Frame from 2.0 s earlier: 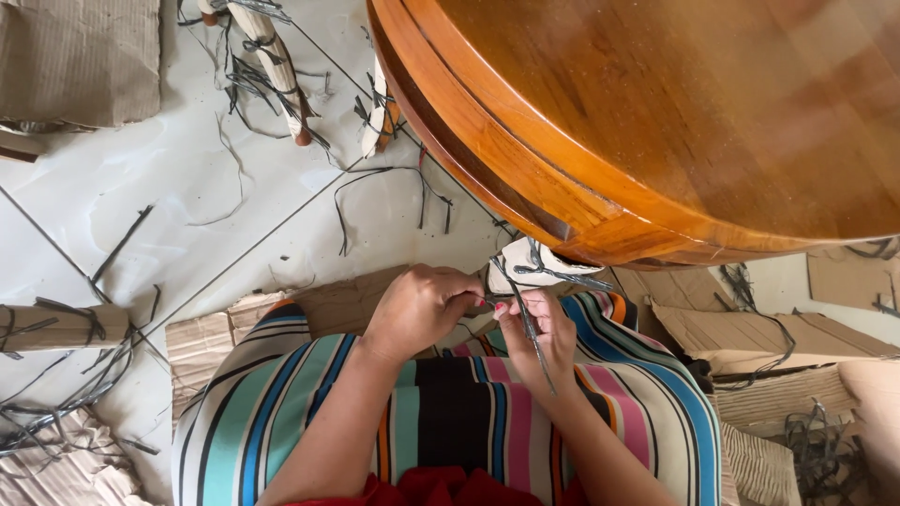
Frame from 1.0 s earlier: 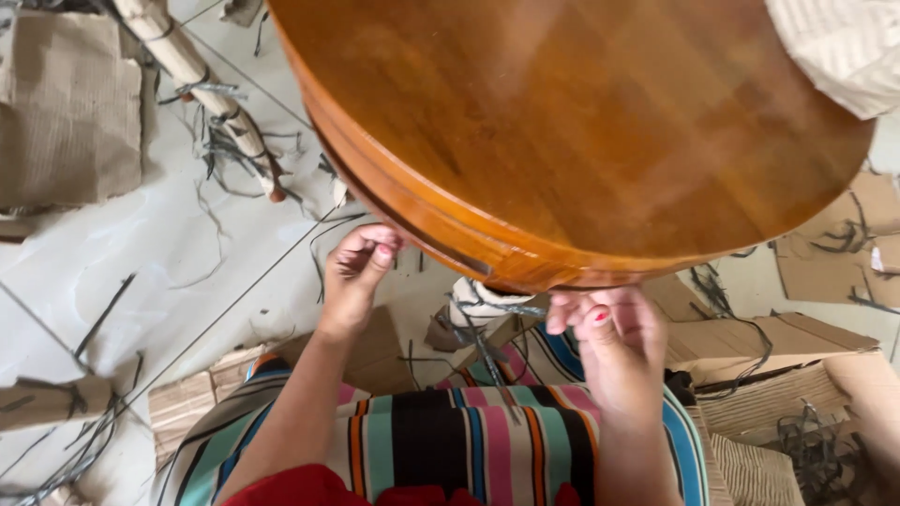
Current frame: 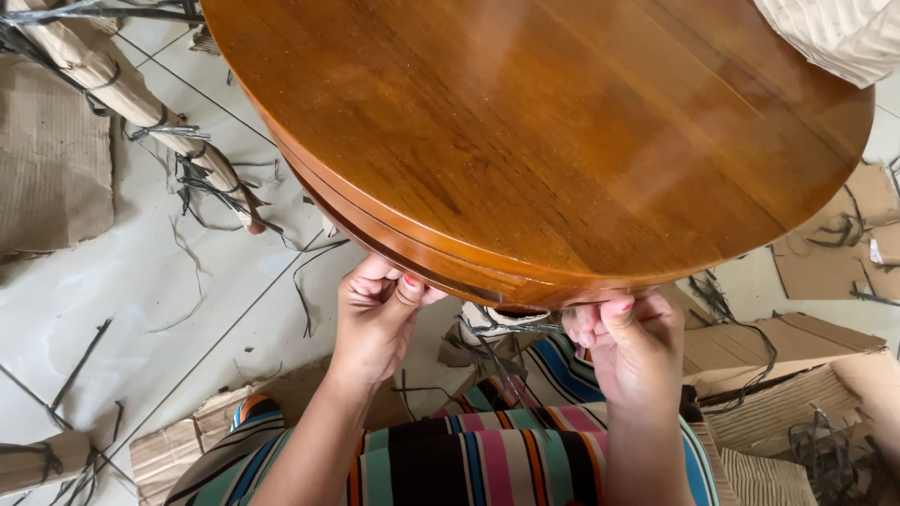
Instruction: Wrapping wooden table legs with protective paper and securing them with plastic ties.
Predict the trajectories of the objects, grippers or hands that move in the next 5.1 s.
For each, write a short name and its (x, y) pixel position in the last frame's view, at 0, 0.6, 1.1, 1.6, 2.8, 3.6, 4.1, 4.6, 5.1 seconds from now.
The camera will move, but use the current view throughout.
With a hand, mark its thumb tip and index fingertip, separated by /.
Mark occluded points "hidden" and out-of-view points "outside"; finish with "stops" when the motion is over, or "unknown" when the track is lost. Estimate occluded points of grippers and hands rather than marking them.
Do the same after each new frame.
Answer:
round wooden table: (541, 134) (562, 152) stops
dark plastic tie: hidden hidden (566, 296) (560, 280) (559, 295) (492, 333) (478, 329) (469, 340) (468, 353)
left hand: (417, 274)/(422, 239) (449, 309)/(446, 313) (437, 369)/(449, 361) (453, 489)/(448, 469) (457, 359)/(460, 355) (460, 336)/(438, 298) (456, 333)/(452, 328) (452, 345)/(460, 342) (457, 358)/(463, 361)
right hand: (621, 293)/(600, 287) (558, 299)/(565, 306) (540, 315)/(535, 306) (598, 306)/(594, 282) (582, 295)/(580, 294) (527, 320)/(527, 314) (516, 326)/(512, 317) (483, 358)/(485, 361) (481, 364)/(477, 362)

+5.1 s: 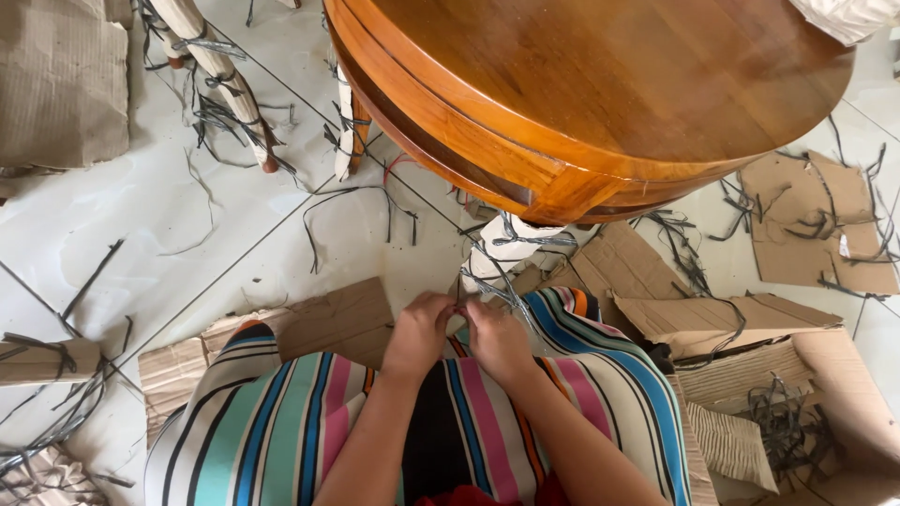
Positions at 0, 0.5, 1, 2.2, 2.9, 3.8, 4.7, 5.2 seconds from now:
dark plastic tie: (460, 299) (457, 309) (442, 316) (453, 305) (464, 289) (465, 295) (457, 296) (453, 295)
left hand: (451, 300)/(456, 304) (454, 301)/(470, 294) (458, 304)/(465, 303) (451, 311)/(452, 317) (421, 270)/(433, 272) (457, 287)/(455, 294) (457, 296)/(455, 288) (452, 294)/(453, 289)
right hand: (470, 312)/(466, 311) (457, 329)/(459, 331) (447, 314)/(446, 303) (459, 314)/(451, 313) (499, 287)/(500, 300) (457, 313)/(461, 326) (463, 303)/(449, 297) (456, 299)/(445, 294)

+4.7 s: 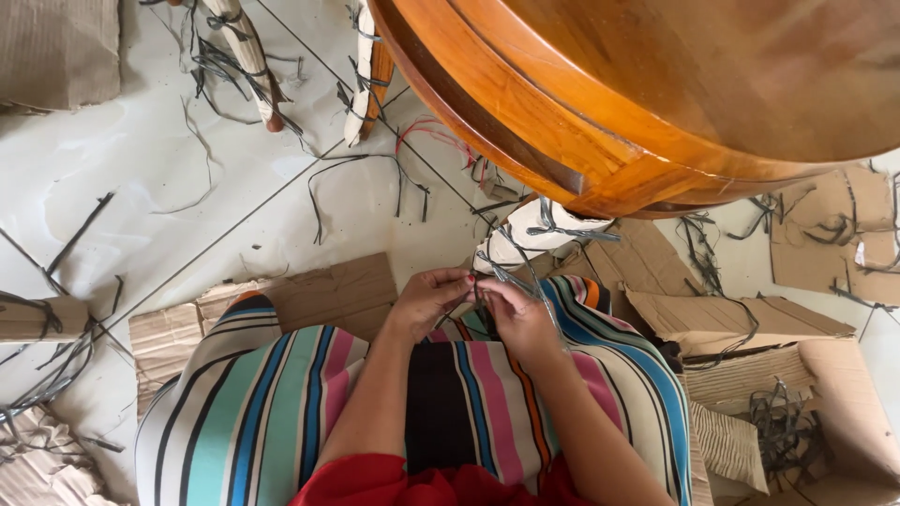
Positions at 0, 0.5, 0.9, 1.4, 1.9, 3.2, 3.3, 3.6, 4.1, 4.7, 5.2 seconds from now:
dark plastic tie: (475, 282) (472, 282) (473, 278) (472, 278) (475, 279) (488, 278) (487, 279) (472, 297) (423, 305) (415, 326) (415, 326)
left hand: (473, 282)/(470, 273) (469, 280)/(469, 274) (474, 281)/(472, 274) (457, 279)/(464, 273) (471, 281)/(467, 278) (453, 277)/(455, 272) (451, 272)/(453, 270) (439, 312)/(437, 315) (424, 420)/(419, 414) (442, 408)/(429, 405) (448, 387)/(438, 390)
right hand: (484, 292)/(471, 284) (479, 288)/(468, 282) (475, 277)/(474, 272) (477, 283)/(473, 273) (479, 280)/(480, 275) (500, 285)/(498, 302) (500, 284)/(497, 302) (471, 306)/(473, 305) (462, 331)/(467, 333) (577, 314)/(574, 310) (567, 289)/(563, 279)

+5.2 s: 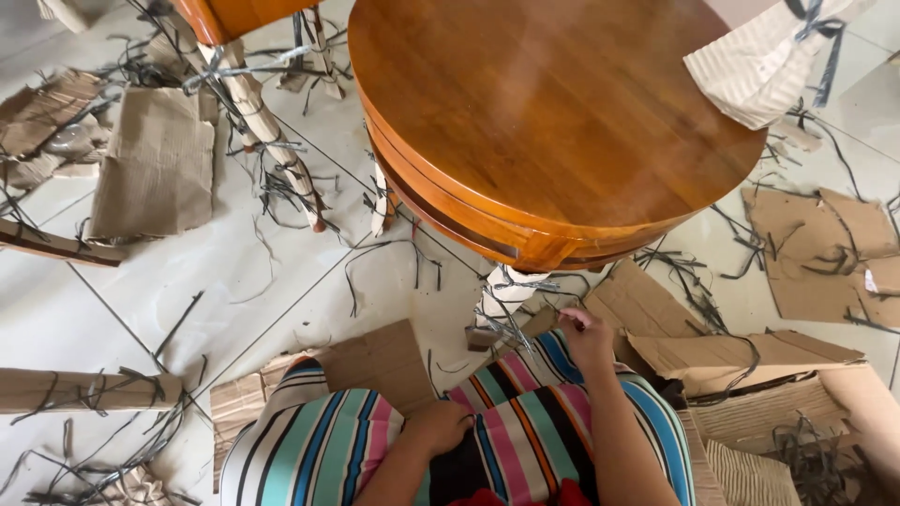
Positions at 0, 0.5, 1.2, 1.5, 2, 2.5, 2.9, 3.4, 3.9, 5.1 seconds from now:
dark plastic tie: (560, 312) (502, 313) (480, 316) (473, 338) (480, 354) (482, 342) (485, 337) (482, 329) (469, 329) (484, 325)
left hand: (469, 420)/(462, 425) (455, 358)/(438, 326) (458, 331)/(461, 321) (453, 355)/(459, 353) (473, 371)/(478, 365) (472, 345)/(478, 351) (478, 341)/(477, 333) (480, 337)/(480, 331) (447, 318)/(453, 319) (482, 323)/(484, 326)
right hand: (565, 321)/(560, 313) (530, 321)/(525, 309) (530, 316)/(530, 315) (531, 343)/(525, 333) (504, 356)/(492, 361) (482, 354)/(490, 355) (492, 345)/(495, 341) (485, 328)/(489, 329) (480, 341)/(477, 345) (482, 347)/(480, 368)

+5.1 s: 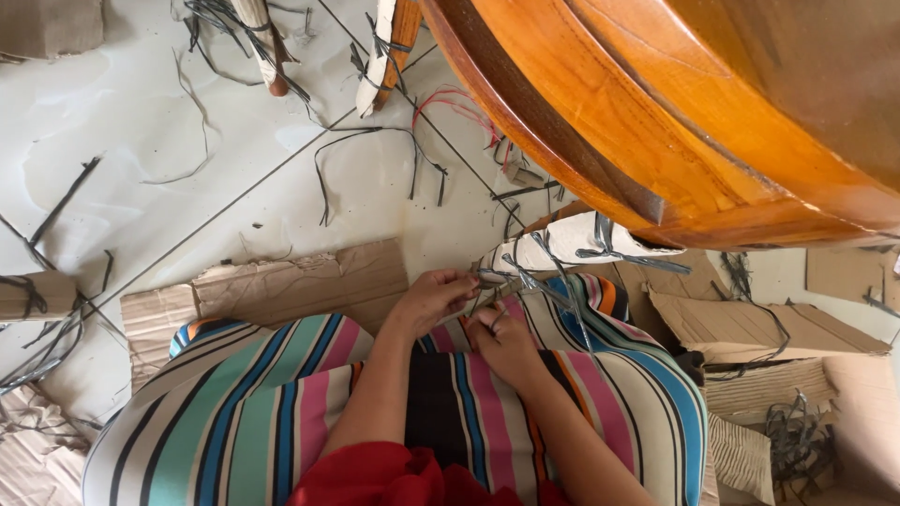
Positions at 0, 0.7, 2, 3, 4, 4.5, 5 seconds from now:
right hand: (479, 318)/(472, 345) (481, 317)/(473, 341) (498, 288)/(502, 295) (466, 288)/(469, 284) (480, 284)/(481, 285) (480, 288)/(491, 291) (481, 290)/(494, 295)

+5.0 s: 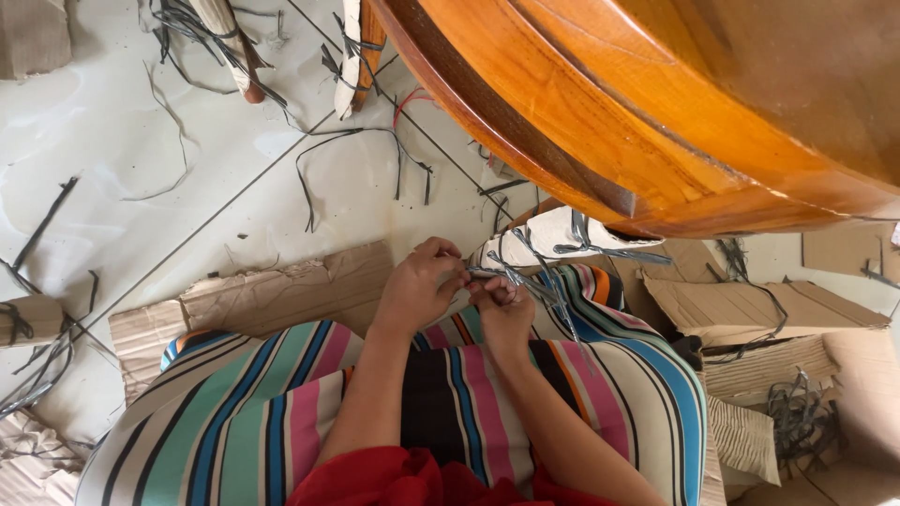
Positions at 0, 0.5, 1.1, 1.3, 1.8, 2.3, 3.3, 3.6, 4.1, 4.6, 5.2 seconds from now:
round wooden table: (668, 101) (668, 101) (668, 101) (668, 101) (668, 101) (668, 101) (668, 101) (668, 101) outside outside (768, 13)
long dark plastic tie: hidden hidden hidden hidden (527, 239) (524, 240) (599, 256) (773, 265) (889, 239) (830, 300) (828, 347)
left hand: (465, 280)/(462, 282) (450, 266)/(454, 268) (447, 320)/(446, 315) (459, 348)/(455, 342) (505, 324)/(511, 314) (564, 299)/(575, 284) (536, 336)/(541, 323) (452, 340)/(443, 305) (544, 295)/(534, 281) (498, 283)/(483, 242) (565, 308)/(575, 286)
right hand: (472, 284)/(485, 288) (493, 293)/(509, 293) (543, 325)/(540, 315) (575, 308)/(573, 292) (483, 347)/(484, 345) (505, 376)/(515, 365) (607, 290)/(585, 293) (855, 269)/(791, 265) (860, 273)/(790, 263) (794, 266)/(788, 197) (777, 307)/(790, 254)

